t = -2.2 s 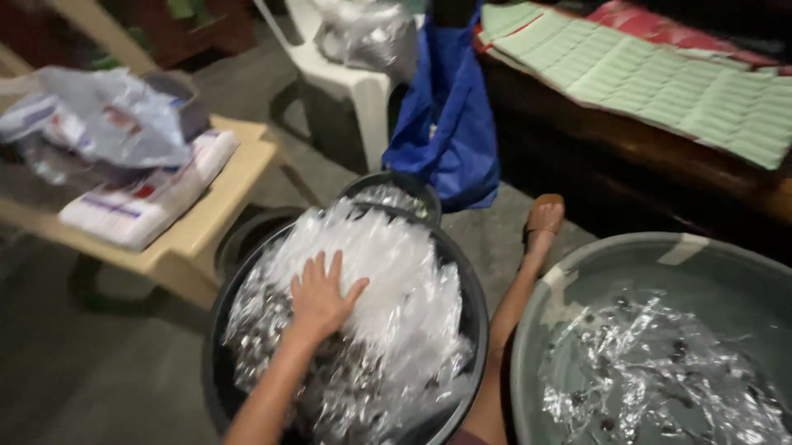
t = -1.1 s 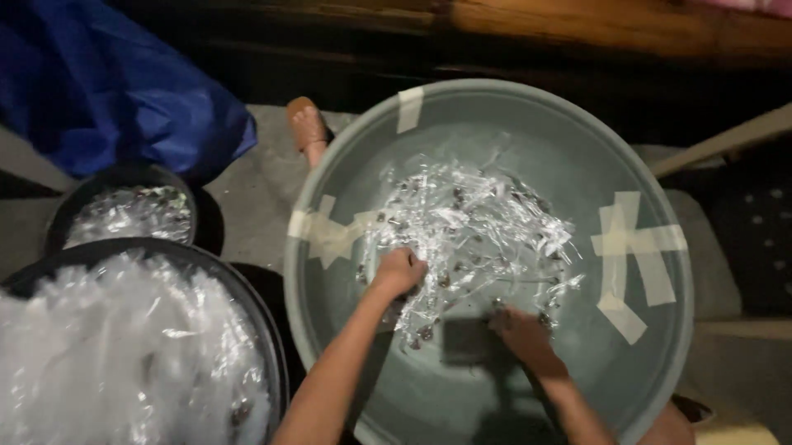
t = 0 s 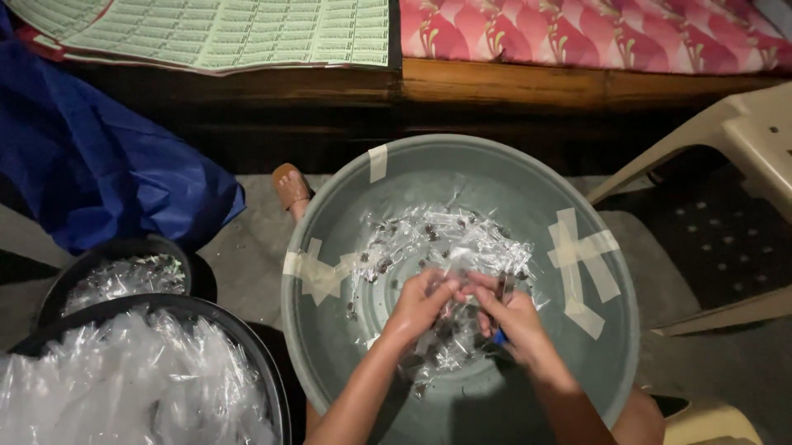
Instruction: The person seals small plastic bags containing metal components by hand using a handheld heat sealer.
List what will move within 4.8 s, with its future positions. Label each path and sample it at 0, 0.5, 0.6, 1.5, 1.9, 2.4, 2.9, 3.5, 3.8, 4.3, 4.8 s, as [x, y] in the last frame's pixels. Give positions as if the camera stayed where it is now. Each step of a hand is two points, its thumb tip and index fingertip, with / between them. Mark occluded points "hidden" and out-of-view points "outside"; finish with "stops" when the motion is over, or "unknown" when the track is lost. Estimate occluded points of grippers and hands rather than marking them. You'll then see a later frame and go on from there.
small metal hand tool with blue end: [502, 309] [550, 273] [551, 281] [524, 276] [562, 278] [555, 296] [544, 298] [519, 308] [518, 297] [523, 292] [586, 287]
bunch of small clear bags with metal parts: [458, 315] [498, 309] [496, 301] [489, 325] [506, 310] [506, 321] [493, 319] [472, 316] [468, 327] [470, 317] [509, 325]
left hand: [457, 283]/[459, 277] [439, 310]/[437, 302] [420, 290]/[421, 293] [471, 354]/[470, 364] [387, 334]/[374, 337] [398, 291]/[401, 288] [388, 300]/[384, 305] [471, 300]/[431, 239] [462, 333]/[444, 267] [463, 334]/[450, 271] [385, 345]/[386, 332]
right hand: [480, 290]/[470, 276] [521, 252]/[518, 251] [518, 259]/[517, 265] [485, 280]/[495, 296] [519, 286]/[523, 288] [521, 299]/[524, 296] [509, 304]/[510, 304] [483, 314]/[479, 285] [478, 305]/[469, 285] [482, 295]/[484, 293] [538, 296]/[542, 290]

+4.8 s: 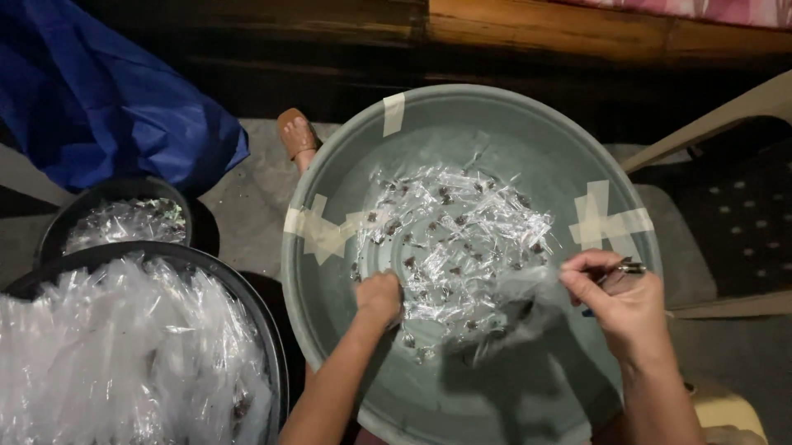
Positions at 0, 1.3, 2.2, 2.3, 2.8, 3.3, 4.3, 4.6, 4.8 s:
small metal hand tool with blue end: [620, 272] [571, 272] [572, 271] [570, 271] [594, 260] [624, 273] [503, 304] [566, 284] [532, 283]
bunch of small clear bags with metal parts: [526, 304] [494, 295] [487, 298] [485, 298] [515, 297] [533, 282] [465, 319] [481, 343] [461, 332]
left hand: [389, 306]/[391, 293] [488, 245]/[483, 246] [477, 254]/[480, 245] [478, 253]/[482, 246] [505, 323]/[511, 320] [396, 299]/[398, 299] [402, 231]/[388, 214] [445, 270]/[448, 258] [456, 302]/[457, 296]
right hand: [563, 276]/[569, 271] [518, 277]/[523, 256] [516, 278]/[520, 240] [515, 280]/[520, 238] [536, 266]/[538, 257] [566, 269]/[572, 269] [470, 319]/[477, 312] [494, 297]/[500, 279] [470, 305]/[476, 265]

